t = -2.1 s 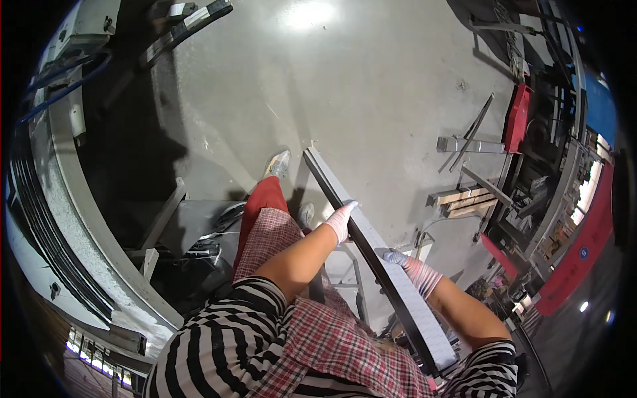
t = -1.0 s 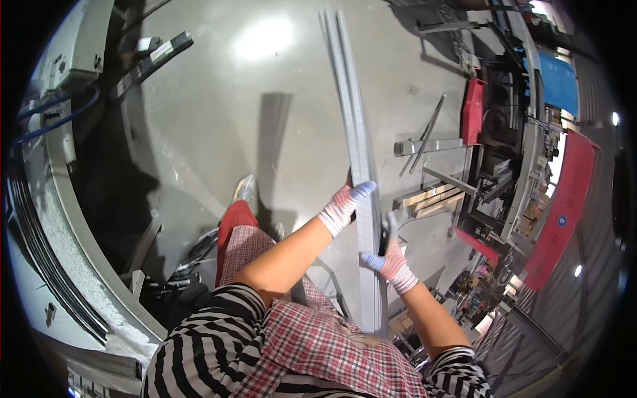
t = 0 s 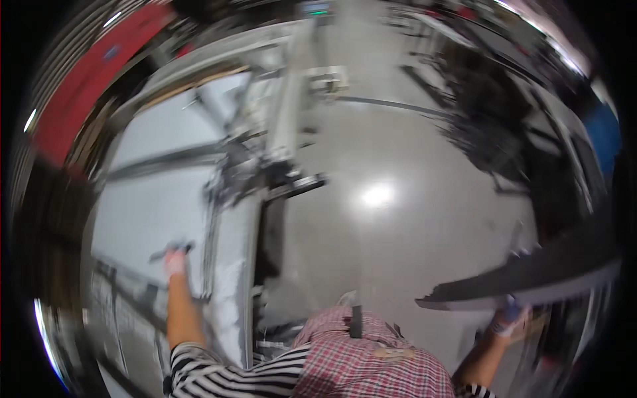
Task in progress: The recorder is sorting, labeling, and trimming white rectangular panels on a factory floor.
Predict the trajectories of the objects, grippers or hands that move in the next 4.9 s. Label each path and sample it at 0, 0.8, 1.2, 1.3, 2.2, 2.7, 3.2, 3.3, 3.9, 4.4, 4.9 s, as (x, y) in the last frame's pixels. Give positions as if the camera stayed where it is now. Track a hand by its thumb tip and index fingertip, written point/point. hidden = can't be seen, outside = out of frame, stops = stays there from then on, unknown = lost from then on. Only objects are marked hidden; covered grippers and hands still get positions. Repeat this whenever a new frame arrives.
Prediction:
long knife with dark handle: (173, 252) outside hidden hidden hidden hidden hidden hidden hidden hidden hidden
left hand: (167, 251)/(165, 253) (513, 306)/(511, 288) (538, 396)/(537, 395) unknown

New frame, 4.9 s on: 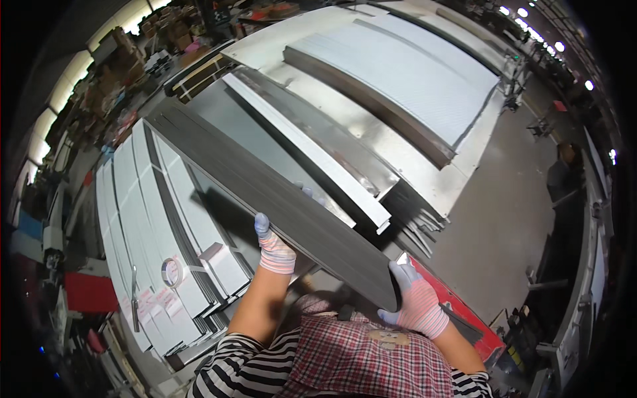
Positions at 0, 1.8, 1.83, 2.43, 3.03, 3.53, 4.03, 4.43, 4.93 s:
stack of long white strips: (284, 209) (260, 136) (259, 136) (264, 131) (276, 146) (266, 133) (283, 145) (300, 157) (290, 153)
stack of long white strips: (309, 149) (309, 149) (309, 149) (309, 149) (309, 149) (277, 129) (294, 145) (311, 151) (296, 143)
left hand: (253, 215)/(297, 185) (256, 122)/(249, 128) (257, 121)/(250, 127) (259, 121)/(250, 126) (260, 120)/(250, 125) (260, 120)/(250, 124) (289, 176)/(281, 174) (316, 182)/(308, 182) (305, 236)/(302, 222)
right hand: (381, 314)/(394, 263) (307, 198)/(314, 192) (308, 198)/(315, 191) (309, 196)/(315, 189) (343, 172)/(351, 152) (329, 161)/(335, 157) (337, 163)/(337, 164) (340, 178)/(343, 174) (436, 208)/(429, 202)

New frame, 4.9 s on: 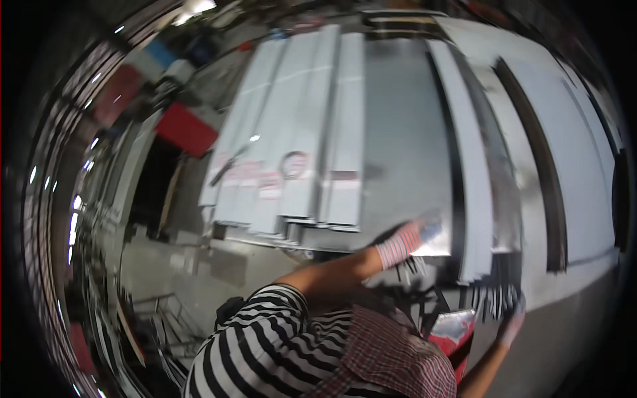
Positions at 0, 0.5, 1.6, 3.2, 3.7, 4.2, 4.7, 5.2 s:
stack of long white strips: (468, 159) (468, 159) (468, 159) (468, 159) (461, 179) (457, 231) (463, 197) (463, 197)
stack of long white strips: (480, 157) (480, 157) (480, 157) (472, 176) (470, 180) (470, 230) (475, 196) (475, 196)
white paper label with red writing: hidden (192, 202) (177, 184) (467, 215) (468, 223) (462, 280) (472, 285) (470, 280)
left hand: (429, 229)/(433, 215) (186, 202)/(188, 197) (179, 207)/(179, 202) (440, 244)/(439, 231) (461, 251)/(459, 240) (451, 304)/(448, 296) (450, 287)/(442, 269) (291, 187)/(285, 180)
right hand: (521, 296)/(520, 286) (471, 302)/(473, 291) (295, 279)/(316, 267) (492, 243)/(493, 242) (472, 260)/(472, 262) (467, 314)/(468, 314) (503, 315)/(500, 308) (467, 311)/(470, 300)

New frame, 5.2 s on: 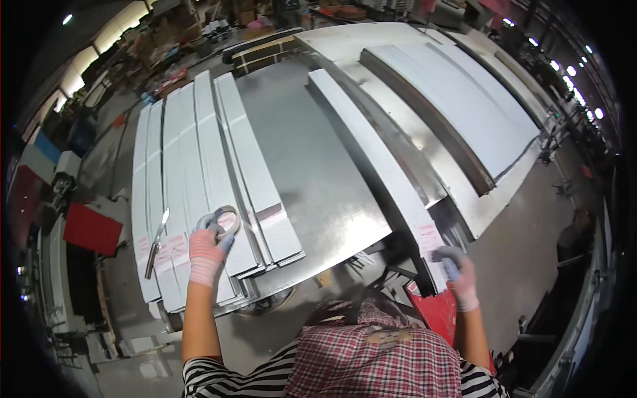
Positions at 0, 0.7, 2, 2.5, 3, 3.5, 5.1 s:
stack of long white strips: (383, 174) (383, 174) (393, 192) (396, 196) (395, 189) (391, 194) (410, 238)
stack of long white strips: (393, 167) (393, 167) (406, 186) (411, 190) (408, 184) (402, 188) (422, 230)
white paper label with red writing: (429, 239) (460, 242) (429, 238) (430, 238) (424, 232) (422, 240) hidden
roll of clear tape: (226, 221) (470, 272) hidden (387, 286) (445, 241) (436, 217) hidden
left hand: (232, 238)/(222, 235) (461, 297)/(459, 261) (396, 248)/(405, 249) (397, 286)/(395, 283) (433, 258)/(424, 240) (398, 228)/(395, 230) (403, 267)/(404, 260)
right hand: (443, 260)/(439, 252) (457, 298)/(456, 284) (423, 277)/(433, 250) (423, 277)/(432, 250) (441, 246)/(438, 242) (431, 227)/(430, 220) (442, 260)/(436, 249)

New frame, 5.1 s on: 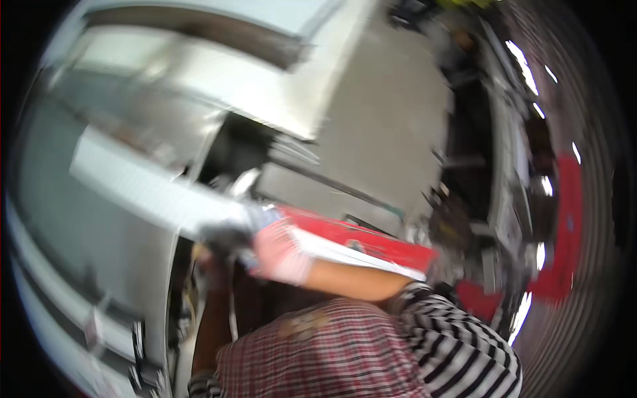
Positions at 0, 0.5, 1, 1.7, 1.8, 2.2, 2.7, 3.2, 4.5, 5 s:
stack of long white strips: (204, 219) (297, 253) (299, 239) (270, 244) (271, 243) (284, 241) (305, 258) (319, 300) (268, 251) (331, 282)
stack of long white strips: (209, 202) (307, 246) (308, 234) (276, 229) (278, 228) (293, 227) (315, 244) (337, 297) (272, 230) (337, 266)
roll of clear tape: hidden hidden hidden hidden hidden hidden hidden (268, 253) hidden (251, 269)
left hand: (232, 240)/(231, 224) (221, 224)/(218, 212) (198, 213)/(197, 206) (242, 225)/(222, 213) (228, 229)/(215, 221) (297, 259)/(286, 247) (285, 255)/(267, 245) (278, 281)/(267, 273) (254, 245)/(257, 237) (258, 274)/(245, 265)
right hand: (262, 223)/(248, 206) (233, 245)/(225, 222) (230, 243)/(218, 197) (241, 178)/(239, 176) (233, 177)/(231, 172) (302, 209)/(297, 203) (301, 210)/(292, 205) (284, 279)/(250, 280) (265, 270)/(253, 241) (270, 264)/(258, 231)

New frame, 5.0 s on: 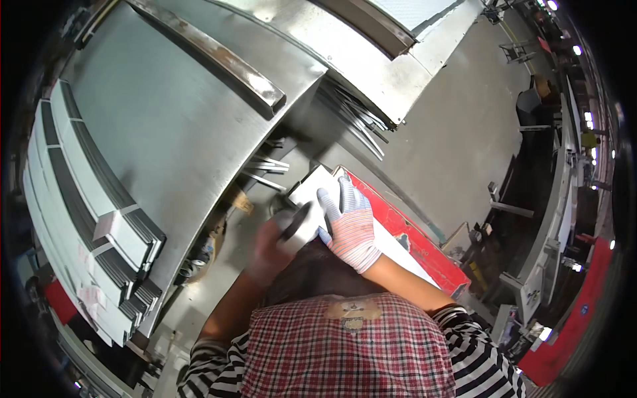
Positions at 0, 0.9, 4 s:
stack of long white strips: (376, 261) (370, 254) (295, 382)
stack of long white strips: (388, 247) (382, 242) (308, 382)
roll of clear tape: (302, 223) (332, 161) hidden
left hand: (307, 230)/(297, 217) (370, 217)/(358, 206) (290, 376)/(284, 363)
right hand: (320, 226)/(323, 188) (337, 174)/(329, 168) (303, 386)/(294, 362)

